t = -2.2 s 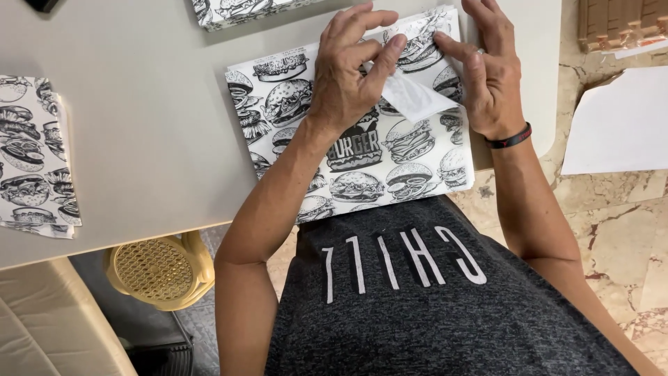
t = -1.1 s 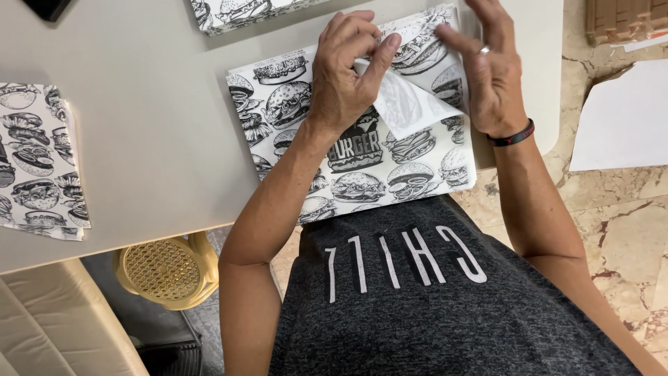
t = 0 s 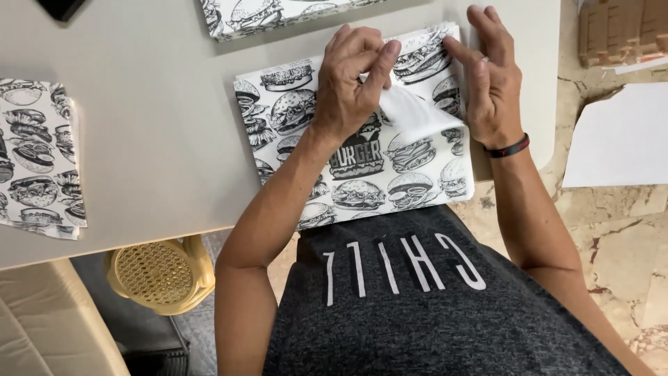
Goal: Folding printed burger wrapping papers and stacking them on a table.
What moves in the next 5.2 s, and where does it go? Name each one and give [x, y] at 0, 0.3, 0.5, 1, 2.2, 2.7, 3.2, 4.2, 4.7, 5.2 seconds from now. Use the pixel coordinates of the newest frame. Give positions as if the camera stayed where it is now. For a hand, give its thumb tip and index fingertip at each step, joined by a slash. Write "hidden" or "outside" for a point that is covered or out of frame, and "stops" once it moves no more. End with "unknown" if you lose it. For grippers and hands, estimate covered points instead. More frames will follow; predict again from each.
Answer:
left hand: [393, 53]/[386, 85] [401, 58]/[391, 75] [398, 54]/[390, 50] [402, 56]/[388, 81] [402, 60]/[390, 82] [398, 57]/[389, 85] [402, 59]/[387, 85] [398, 55]/[387, 88] [400, 58]/[388, 73] [396, 50]/[389, 83]
right hand: [478, 60]/[447, 40] [469, 69]/[431, 51] [497, 61]/[457, 35] [473, 61]/[439, 46] [467, 64]/[460, 32] [470, 40]/[475, 9] [459, 47]/[459, 19] [469, 41]/[475, 11] [469, 46]/[478, 14] [471, 38]/[475, 7]

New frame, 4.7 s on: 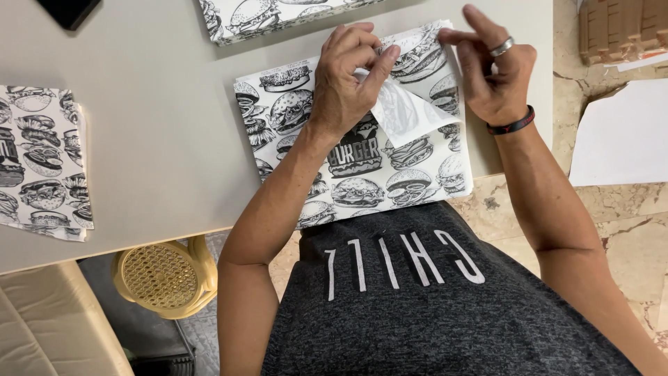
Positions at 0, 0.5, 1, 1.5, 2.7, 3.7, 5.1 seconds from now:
left hand: [394, 56]/[383, 72] [389, 48]/[384, 81] [388, 50]/[379, 53] [395, 52]/[383, 79] [388, 50]/[378, 60] [382, 47]/[379, 66] [393, 50]/[383, 76]
right hand: [460, 42]/[466, 10] [462, 35]/[464, 4] [475, 32]/[481, 2] [459, 39]/[459, 8] [465, 37]/[472, 5] [469, 35]/[474, 5] [460, 37]/[460, 9]

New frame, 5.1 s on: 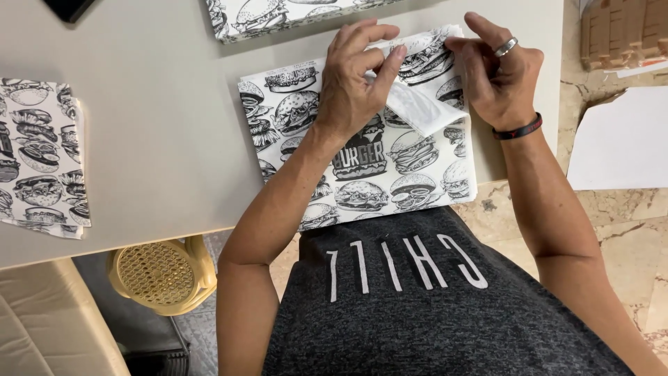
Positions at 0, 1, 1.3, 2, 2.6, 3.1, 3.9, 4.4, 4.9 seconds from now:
left hand: [402, 56]/[390, 81] [401, 59]/[387, 81] [400, 58]/[396, 35] [403, 61]/[397, 85] [395, 55]/[388, 90] [403, 61]/[393, 78] [406, 58]/[395, 78] [396, 53]/[386, 83] [400, 59]/[393, 74]
right hand: [470, 45]/[471, 17] [447, 68]/[465, 80] [443, 80]/[450, 88] [468, 50]/[465, 25] [481, 39]/[481, 12] [471, 50]/[499, 39] [464, 49]/[458, 28] [481, 39]/[481, 14] [466, 48]/[460, 26]

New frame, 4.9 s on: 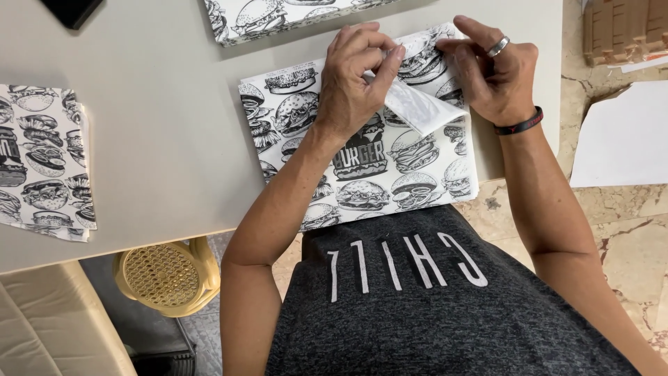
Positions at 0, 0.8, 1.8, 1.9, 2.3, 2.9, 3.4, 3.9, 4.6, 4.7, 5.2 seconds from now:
left hand: [399, 57]/[393, 72] [399, 54]/[391, 78] [399, 54]/[395, 72] [399, 54]/[396, 68] [397, 56]/[389, 78] [399, 54]/[395, 68] [420, 81]/[412, 80] [392, 107]/[379, 119] [231, 38]/[286, 95] [234, 38]/[286, 93] [284, 83]/[280, 87]
right hand: [465, 44]/[459, 22] [465, 40]/[461, 20] [465, 40]/[460, 19] [462, 42]/[457, 23] [489, 44]/[482, 18] [440, 64]/[473, 78] [434, 66]/[477, 85] [445, 56]/[462, 72] [453, 64]/[464, 78] [453, 58]/[463, 81] [442, 86]/[466, 104]

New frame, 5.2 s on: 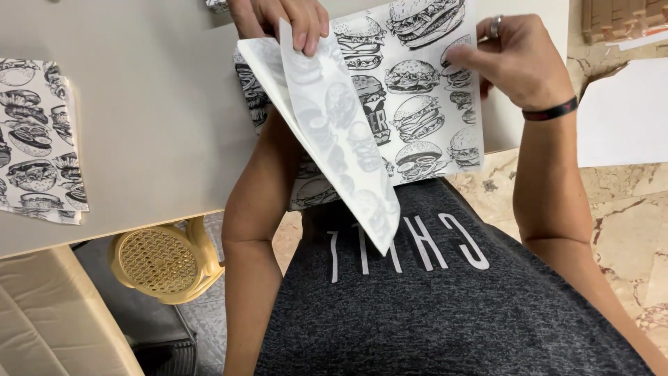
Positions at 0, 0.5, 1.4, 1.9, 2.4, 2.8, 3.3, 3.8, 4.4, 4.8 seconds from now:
left hand: [281, 47]/[277, 54] [270, 48]/[292, 55] [378, 6]/[396, 18] [387, 14]/[390, 53] [403, 28]/[383, 50] [406, 28]/[384, 46] [392, 20]/[387, 50] [408, 28]/[388, 47] [409, 25]/[395, 32] [408, 27]/[387, 59]
right hand: [447, 50]/[472, 68] [455, 69]/[477, 76] [481, 57]/[452, 33] [492, 4]/outside [485, 6]/outside [496, 24]/outside outside [482, 26]/outside [526, 0]/outside [506, 3]/outside

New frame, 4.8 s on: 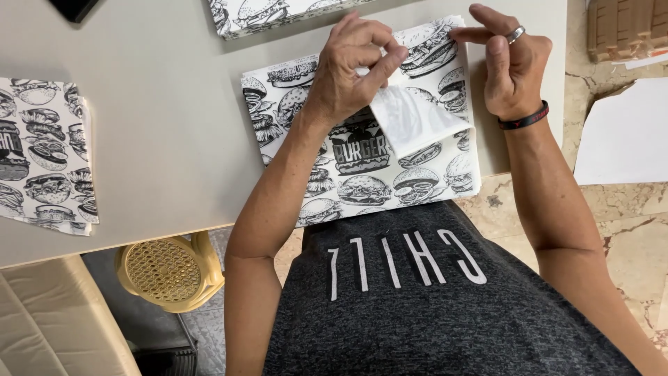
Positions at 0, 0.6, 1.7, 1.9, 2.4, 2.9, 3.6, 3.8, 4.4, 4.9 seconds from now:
left hand: [405, 58]/[385, 86] [404, 52]/[387, 49] [404, 51]/[385, 75] [406, 52]/[389, 72] [398, 45]/[388, 59] [406, 49]/[387, 69] [404, 48]/[387, 70] [404, 49]/[385, 67] [405, 48]/[387, 71] [403, 46]/[382, 65]
right hand: [498, 39]/[476, 9] [503, 47]/[488, 3] [495, 31]/outside [483, 39]/[467, 7] [505, 36]/outside [482, 46]/[462, 13] [491, 36]/[471, 3] [477, 55]/[458, 17] [484, 24]/outside [488, 29]/outside

